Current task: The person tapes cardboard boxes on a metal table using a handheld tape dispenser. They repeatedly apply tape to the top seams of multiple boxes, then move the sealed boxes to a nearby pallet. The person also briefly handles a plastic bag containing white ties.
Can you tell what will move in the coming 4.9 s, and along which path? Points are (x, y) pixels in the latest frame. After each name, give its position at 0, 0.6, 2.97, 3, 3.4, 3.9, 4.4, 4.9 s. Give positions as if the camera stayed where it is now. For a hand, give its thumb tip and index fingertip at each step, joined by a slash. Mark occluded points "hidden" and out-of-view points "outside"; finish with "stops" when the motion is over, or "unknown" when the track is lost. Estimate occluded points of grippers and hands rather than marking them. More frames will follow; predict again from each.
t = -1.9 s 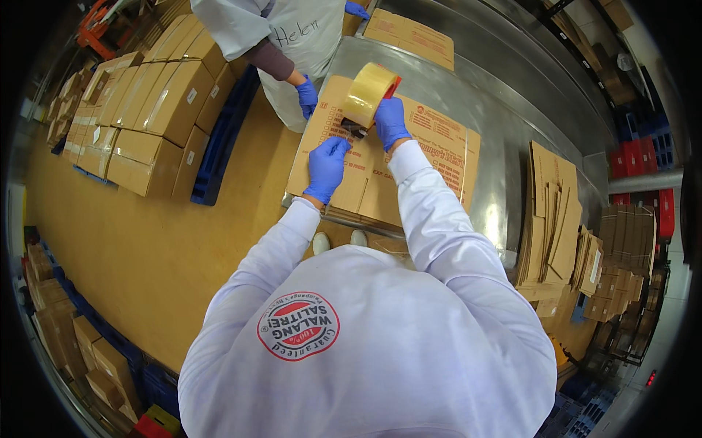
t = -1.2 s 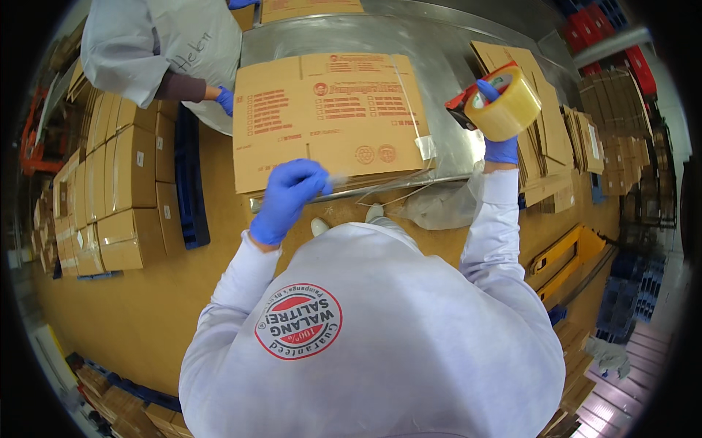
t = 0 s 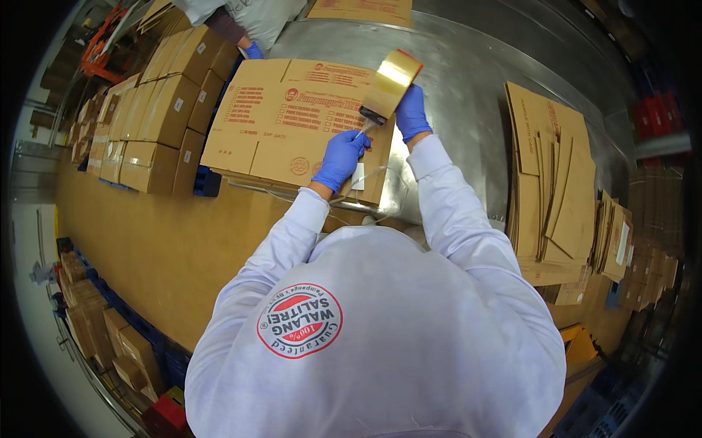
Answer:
red tape dispenser with clear tape roll: (389, 87) (376, 92) (343, 109) stops
bunch of white plastic ties: (359, 168) (356, 170) (152, 404) (146, 395) (150, 329) (182, 310) (299, 299) (384, 316)
clear plastic bag: (425, 251) (425, 251) (425, 251) (425, 251) (425, 251) (425, 251) (425, 251) (448, 249)
right hand: (395, 79)/(388, 87) (379, 85)/(385, 90) (160, 347)/(163, 344) (152, 341)/(156, 339) (79, 272)/(83, 280) (78, 299)/(91, 306) (433, 320)/(420, 325) (465, 310)/(462, 302)

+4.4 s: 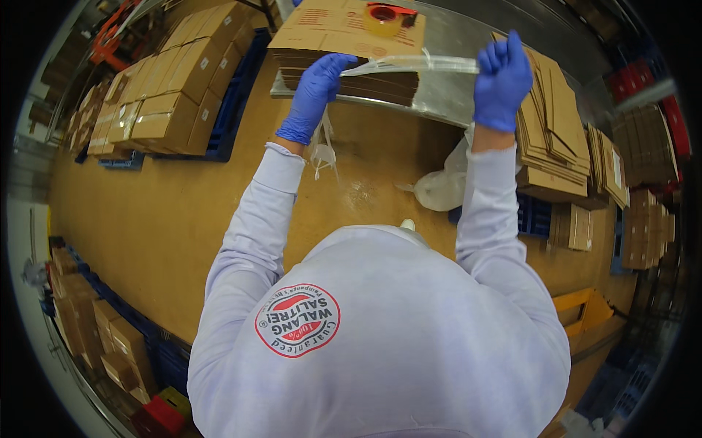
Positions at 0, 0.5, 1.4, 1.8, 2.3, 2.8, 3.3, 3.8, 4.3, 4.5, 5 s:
bunch of white plastic ties: (389, 68) (451, 126) (524, 147) (537, 144) (538, 148) (545, 149) (543, 150) (523, 126) (510, 148) (507, 159) (528, 164)
clear plastic bag: (442, 184) (475, 163) stops
left hand: (347, 64)/(353, 60) (458, 77)/(459, 63) (525, 124)/(525, 113) (515, 162)/(519, 143) (512, 151)/(517, 129) (516, 159)/(526, 140) (523, 150)/(520, 150) (506, 135)/(504, 135) (496, 149)/(500, 157) (492, 156)/(496, 163) (478, 143)/(471, 136)
right hand: (491, 42)/(486, 54) (505, 172)/(499, 168) (533, 126)/(526, 124) (543, 131)/(539, 129) (543, 135)/(540, 131) (551, 136)/(547, 132) (551, 136)/(545, 127) (523, 152)/(530, 145) (503, 162)/(500, 154) (503, 165)/(498, 152) (509, 165)/(512, 158)

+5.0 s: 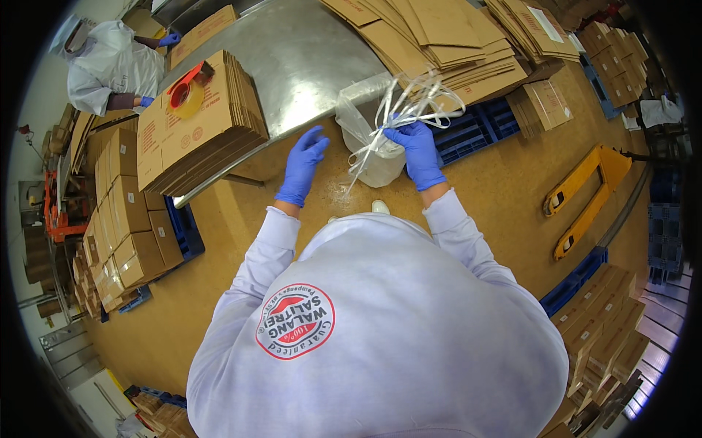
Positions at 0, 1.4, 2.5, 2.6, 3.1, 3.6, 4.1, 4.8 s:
red tape dispenser with clear tape roll: (189, 92) (189, 92) (189, 92) (189, 92) (189, 92) (189, 92) (227, 83) (236, 34)
bunch of white plastic ties: (408, 116) (390, 115) (393, 127) (393, 127) hidden hidden hidden hidden
clear plastic bag: (374, 134) (374, 134) (377, 120) (377, 123) (392, 124) stops
stack of flattened printed boxes: (203, 131) (203, 131) (203, 131) (203, 131) (203, 131) (203, 131) (203, 131) (218, 130)
flattened cardboard box with red print: (184, 118) (184, 118) (184, 118) (184, 118) (184, 118) (184, 118) (184, 118) (205, 119)
left hand: (331, 142)/(329, 132) (346, 156)/(338, 141) (337, 135)/(340, 134) (338, 139)/(343, 133) (293, 172)/(294, 163) (221, 182)/(228, 185) (131, 184)/(136, 178) (167, 161)/(183, 158)
right hand: (384, 134)/(385, 123) (392, 126)/(391, 126) (413, 153)/(411, 146) (413, 152)/(409, 144) (324, 77)/(279, 77) (174, 126)/(167, 130) (226, 77)/(227, 66) (226, 46)/(232, 35)

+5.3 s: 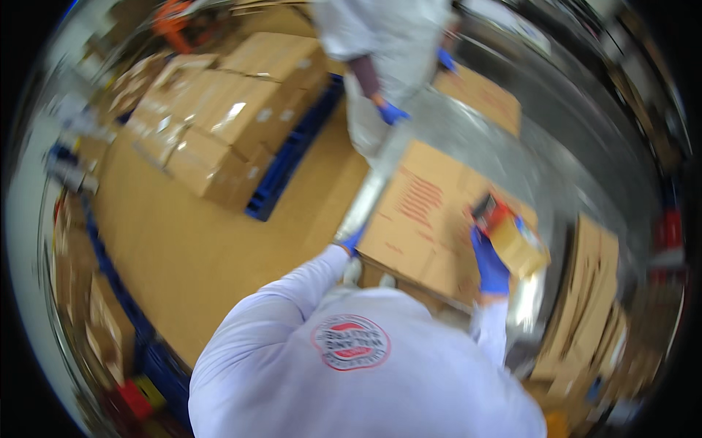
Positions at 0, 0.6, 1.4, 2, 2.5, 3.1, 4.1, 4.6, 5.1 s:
red tape dispenser with clear tape roll: (510, 238) (500, 276) (485, 278) (490, 272) (425, 200) (392, 250) (556, 364) (522, 275) (477, 194)
flattened cardboard box with red print: (444, 224) (453, 226) (453, 226) (453, 226) (456, 227) (454, 228) (497, 229) (479, 226) (483, 218)
left hand: (367, 220)/(377, 224) (475, 247)/(474, 198) (462, 235)/(454, 225) (364, 157)/(367, 145) (384, 272)/(385, 216) (384, 265)/(385, 217) (464, 274)/(493, 259) (447, 280)/(450, 277) (412, 233)/(421, 190)
right hand: (478, 227)/(505, 208) (487, 260)/(494, 237) (466, 257)/(480, 236) (463, 262)/(488, 240) (427, 179)/(436, 165) (396, 230)/(401, 225) (575, 355)/(584, 318) (506, 261)/(535, 258) (480, 179)/(489, 165)

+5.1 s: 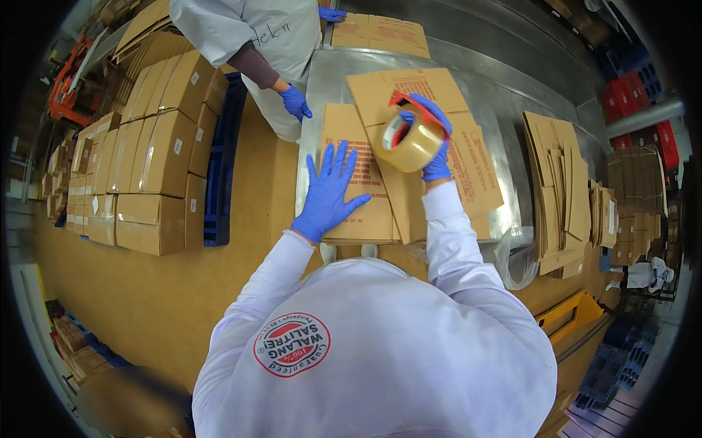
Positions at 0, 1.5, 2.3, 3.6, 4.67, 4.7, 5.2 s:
red tape dispenser with clear tape roll: (410, 135) (381, 138) (402, 189) (349, 204) (485, 219) (476, 213) (413, 152)
flattened cardboard box with red print: (427, 153) (422, 160) (426, 161) (383, 58) hidden hidden hidden
flattened cardboard box with red print: (386, 175) (386, 175) (386, 175) (404, 176) (411, 161) (411, 175) (442, 176)
left hand: (362, 197)/(352, 153) (366, 228)/(353, 179) (363, 221)/(354, 173) (333, 153)/(330, 133) (367, 210)/(369, 206) (376, 222)/(380, 222) (377, 239)/(370, 184)
right hand: (407, 118)/(412, 101) (374, 127)/(371, 118) (384, 189)/(382, 173) (342, 205)/(338, 199) (501, 205)/(486, 193) (493, 200)/(483, 189) (409, 137)/(417, 123)

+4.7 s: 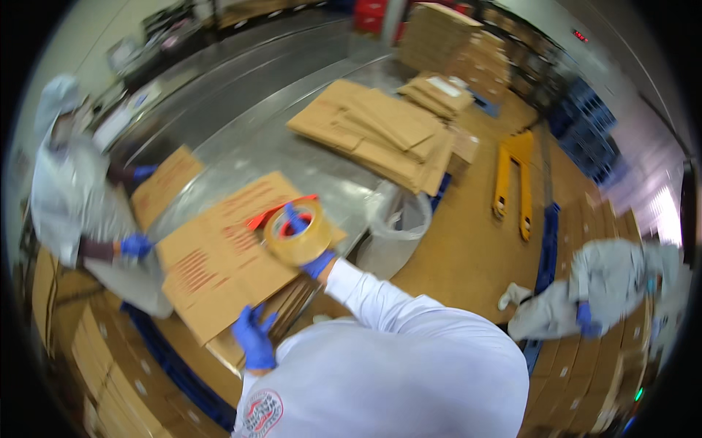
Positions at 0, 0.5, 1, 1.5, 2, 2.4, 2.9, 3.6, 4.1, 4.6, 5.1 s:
red tape dispenser with clear tape roll: (293, 231) (227, 237) (280, 302) (252, 253) (210, 273) (260, 320) (230, 306) (403, 160) (307, 191) (216, 250) (243, 283)
flattened cardboard box with red print: (241, 252) (270, 226) (269, 226) (255, 218) (199, 189) (199, 189) (199, 189) hidden hidden hidden hidden
flattened cardboard box with red print: hidden (243, 256) (243, 256) (243, 256) (249, 249) (243, 253) (250, 247) (220, 163) (234, 241) stops
left hand: (250, 304)/(256, 300) (272, 311)/(232, 282) (269, 306)/(236, 282) (248, 286)/(215, 265) (199, 280)/(187, 268) (197, 281)/(187, 270) (205, 278)/(196, 257) (261, 242)/(236, 216) (279, 296)/(277, 285) (255, 312)/(220, 294) (252, 312)/(220, 297)
right hand: (289, 211)/(283, 209) (215, 231)/(211, 217) (257, 296)/(254, 280) (231, 252)/(230, 248) (194, 266)/(188, 253) (240, 315)/(233, 303) (224, 314)/(215, 310) (328, 165)/(338, 131) (286, 212)/(289, 167) (198, 241)/(192, 235) (227, 289)/(225, 279)

